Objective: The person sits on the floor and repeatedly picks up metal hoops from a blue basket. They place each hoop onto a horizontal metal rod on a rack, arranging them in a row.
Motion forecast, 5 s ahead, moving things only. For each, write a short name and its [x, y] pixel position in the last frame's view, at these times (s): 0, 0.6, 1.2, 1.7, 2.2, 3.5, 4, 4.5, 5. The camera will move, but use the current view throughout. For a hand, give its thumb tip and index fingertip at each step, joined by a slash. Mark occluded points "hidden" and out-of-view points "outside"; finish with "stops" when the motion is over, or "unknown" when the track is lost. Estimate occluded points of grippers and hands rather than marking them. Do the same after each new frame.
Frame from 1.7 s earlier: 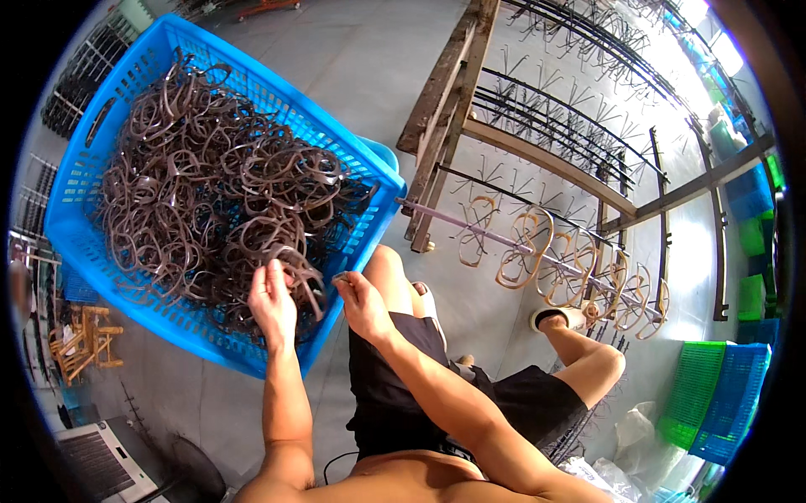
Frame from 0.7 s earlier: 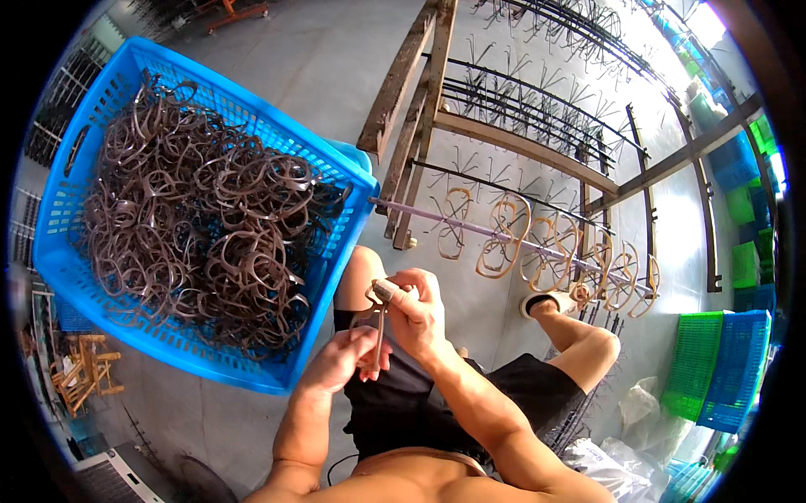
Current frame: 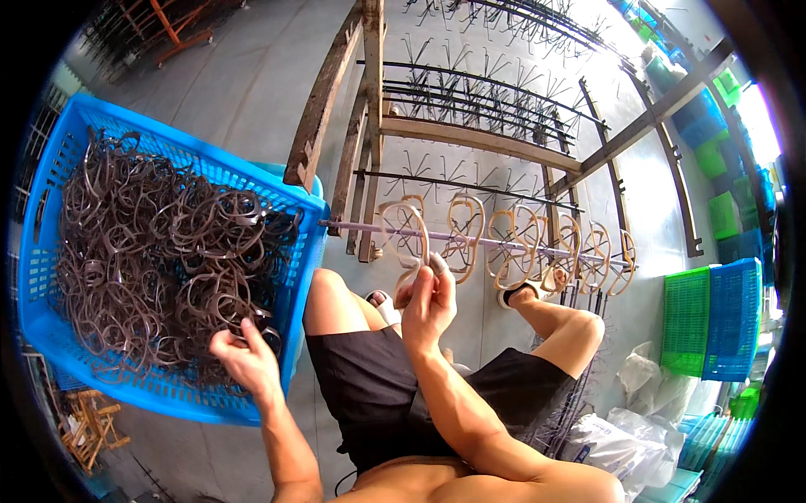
purple rod with wire hooks: [494, 244] [494, 244] [494, 244] [494, 244] [494, 244] [494, 244] [507, 244] [519, 210] [534, 147]
brown eyeglass frame: [405, 243] [405, 224] [403, 223] [402, 226] [404, 225] [392, 220] [404, 115] stops
left hand: [251, 322]/[236, 330] [236, 319]/[238, 319] [270, 302]/[257, 295] [380, 246]/[373, 244] [379, 246]/[372, 243] [369, 233]/[376, 237] [346, 233]/[341, 216] [338, 179]/[338, 164] [351, 135]/[349, 117]
right hand: [419, 273]/[420, 258] [421, 240]/[419, 228] [414, 239]/[415, 225] [410, 244]/[418, 221] [406, 244]/[416, 222] [396, 237]/[403, 217] [596, 322]/[603, 313] [636, 256]/[641, 246] [619, 190]/[620, 182]

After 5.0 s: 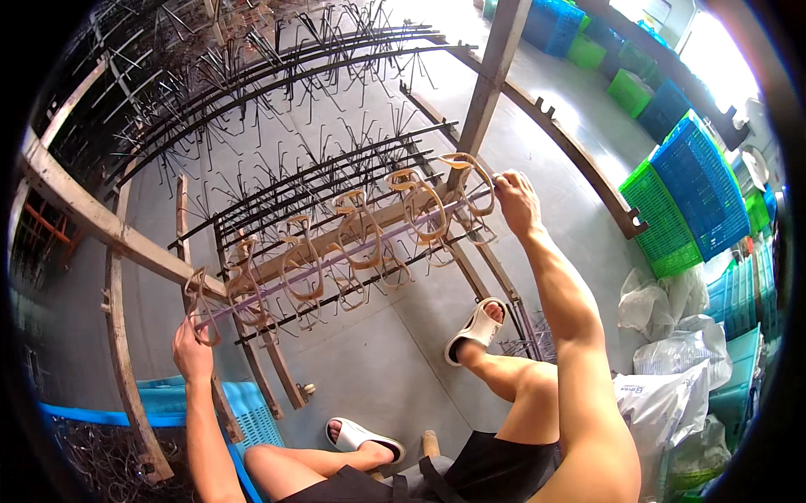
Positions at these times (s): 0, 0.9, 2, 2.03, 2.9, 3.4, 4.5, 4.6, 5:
purple rod with wire hooks: [346, 251] [346, 232] stops
black rod with wire hooks: [363, 284] [363, 293] [391, 337] [391, 335] [400, 328] stops
brown eyeglass frame: hidden hidden hidden hidden [179, 445] outside [538, 279] stops
left hand: [201, 329]/[190, 313] [248, 335]/[256, 331] [256, 407]/[265, 404] [257, 403]/[265, 401] [213, 429]/[205, 425] [213, 496]/[215, 486] [204, 461]/[197, 456] [210, 461]/[204, 458] [193, 456]/[194, 461]
right hand: [501, 190]/[498, 180] [453, 240]/[448, 242] [541, 256]/[534, 260] [543, 258]/[537, 261] [314, 477]/[314, 472] [262, 491]/[240, 474] [558, 278]/[552, 274] stops

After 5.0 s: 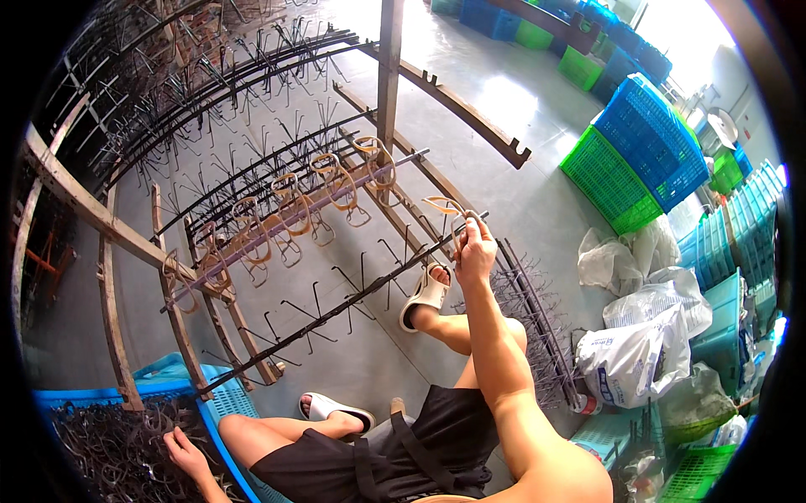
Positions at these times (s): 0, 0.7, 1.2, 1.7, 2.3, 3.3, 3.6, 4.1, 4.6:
brown eyeglass frame: [450, 221] [434, 225] [431, 226] [437, 219] [447, 227] stops
brown eyeglass frame: hidden hidden hidden hidden [144, 458] [187, 464] [184, 467] [176, 455] [175, 457]
left hand: [175, 429]/[177, 436] [184, 431]/[176, 430] [176, 429]/[167, 427] [161, 434]/[157, 427] [131, 452]/[142, 447] [209, 461]/[201, 456] [201, 468]/[195, 463] [204, 459]/[191, 450] [216, 456]/[200, 451]
right hand: [471, 220]/[465, 215] [450, 220]/[443, 217] [449, 222]/[442, 221] [459, 209]/[453, 209] [238, 457]/[220, 440] [201, 442]/[203, 437] [197, 436]/[197, 429] [180, 423]/[186, 421] [160, 412]/[166, 395]

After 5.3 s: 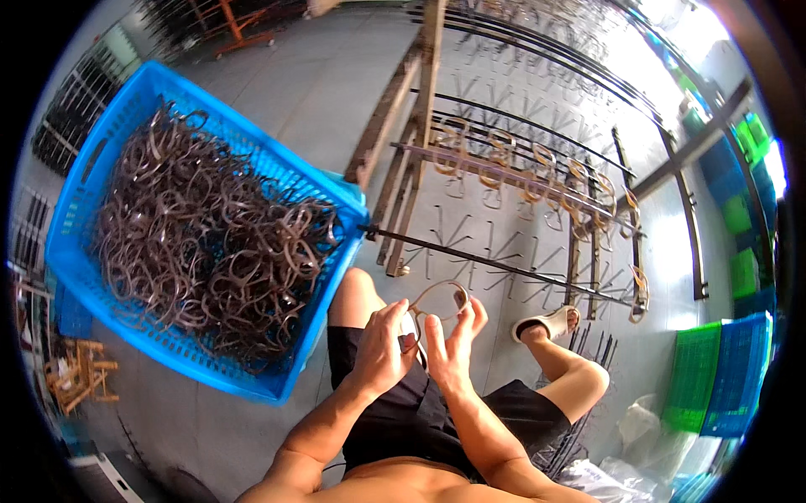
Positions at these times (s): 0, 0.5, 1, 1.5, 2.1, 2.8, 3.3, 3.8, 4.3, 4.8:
brown eyeglass frame: [435, 314] [561, 319] [610, 275] [611, 276] [603, 272] [615, 284] stops
brown eyeglass frame: hidden hidden hidden [302, 231] [313, 235] [337, 277] [362, 330] [445, 320] [592, 276] [581, 267]
brown eyeglass frame: hidden hidden hidden hidden hidden hidden [313, 319] [395, 336] [424, 329] [424, 319]
left hand: [412, 333]/[403, 301] [406, 309]/[393, 271] [271, 236]/[255, 222] [274, 239]/[269, 225] [278, 243]/[284, 234] [287, 300]/[303, 301] [285, 313]/[309, 324] [390, 336]/[398, 337] [424, 346]/[424, 343] [422, 345]/[426, 338]
right hand: [431, 320]/[457, 297] [572, 324]/[565, 321] [626, 280]/[618, 277] [626, 282]/[617, 277] [615, 280]/[612, 275] [497, 283]/[502, 272] [375, 302]/[372, 287] [450, 319]/[456, 300] [602, 282]/[596, 277] [595, 272]/[584, 273]

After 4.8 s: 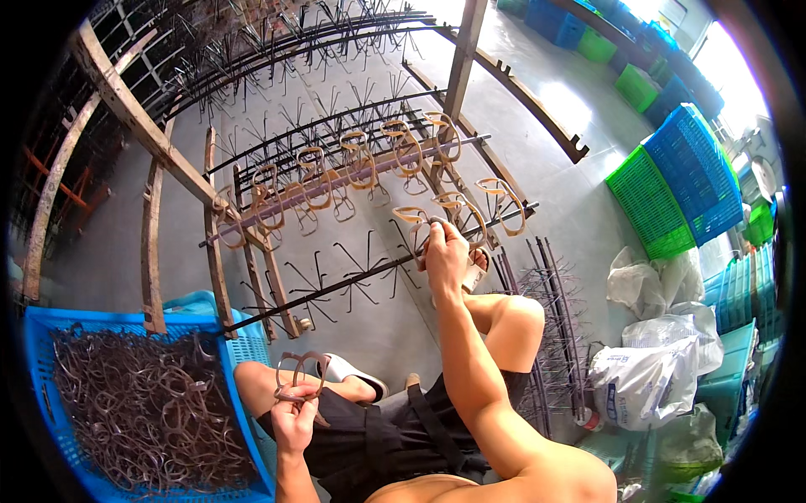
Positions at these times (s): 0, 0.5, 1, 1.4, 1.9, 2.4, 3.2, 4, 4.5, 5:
brown eyeglass frame: [300, 380] [301, 376] [317, 373] [315, 396] [338, 387] [376, 394] [377, 250] [368, 253] [372, 246] [363, 253]
brown eyeglass frame: hidden hidden [309, 381] [307, 401] [312, 359] [344, 408] [311, 392] [314, 384] stops
left hand: [314, 401]/[313, 393] [310, 400]/[312, 390] [322, 404]/[318, 400] [324, 405]/[322, 401] [342, 403]/[332, 400] [359, 422]/[337, 409] [307, 398]/[298, 373] [320, 394]/[311, 375] [311, 393]/[315, 384] [315, 391]/[321, 383]
right hand: [436, 224]/[425, 233] [420, 230]/[412, 232] [379, 308]/[380, 283] [332, 391]/[332, 379] [347, 379]/[350, 375] [366, 382]/[366, 391] [393, 251]/[386, 251] [392, 247]/[383, 254] [392, 247]/[382, 246] [380, 253]/[372, 247]

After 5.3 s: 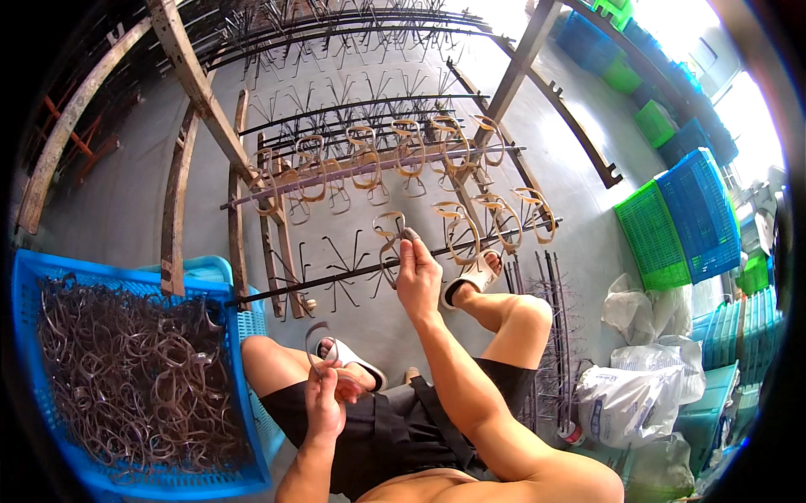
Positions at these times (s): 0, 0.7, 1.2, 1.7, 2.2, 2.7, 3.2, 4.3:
brown eyeglass frame: [392, 244] [408, 246] stops
brown eyeglass frame: [327, 360] [366, 361] [360, 249] [337, 259] [349, 256] stops
brown eyeglass frame: hidden hidden hidden hidden [202, 356] [224, 371] [302, 393] [305, 273]
left hand: [328, 371]/[338, 364] [351, 379]/[354, 372] [224, 344]/[206, 333] [221, 351]/[219, 343] [175, 361]/[168, 352] [212, 392]/[201, 385] [261, 385]/[281, 388] [285, 278]/[290, 278]
right hand: [404, 243]/[405, 233] [378, 333]/[375, 307] [380, 247]/[371, 247] [347, 255]/[347, 245] [360, 260]/[364, 253] [247, 354]/[245, 366] [294, 335]/[293, 330] [321, 259]/[312, 263]

